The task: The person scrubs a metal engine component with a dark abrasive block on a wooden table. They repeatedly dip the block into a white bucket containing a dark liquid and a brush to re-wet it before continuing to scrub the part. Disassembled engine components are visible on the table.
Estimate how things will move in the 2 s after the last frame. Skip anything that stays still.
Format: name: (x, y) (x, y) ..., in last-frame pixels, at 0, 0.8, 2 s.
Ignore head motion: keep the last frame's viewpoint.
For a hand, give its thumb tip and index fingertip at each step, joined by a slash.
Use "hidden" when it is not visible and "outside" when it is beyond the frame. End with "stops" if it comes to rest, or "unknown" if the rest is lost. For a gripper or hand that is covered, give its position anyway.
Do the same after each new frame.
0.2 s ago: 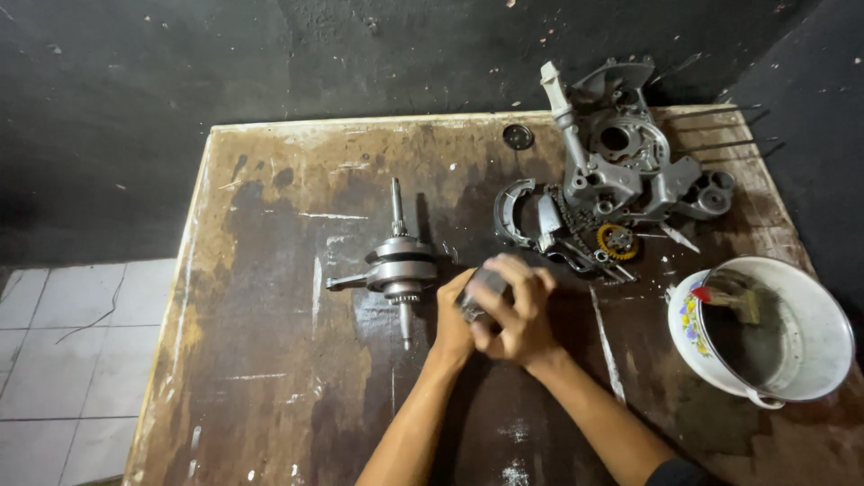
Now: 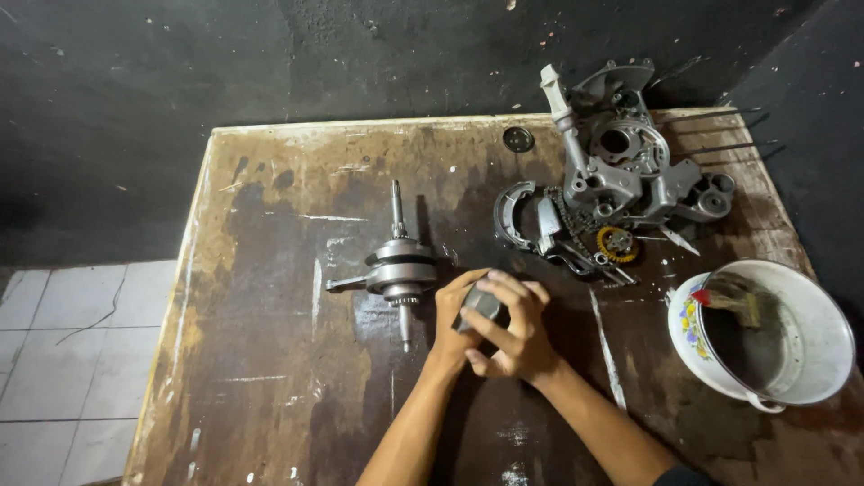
right hand: (470, 339)/(471, 298) (484, 311)/(491, 273) (475, 335)/(474, 291)

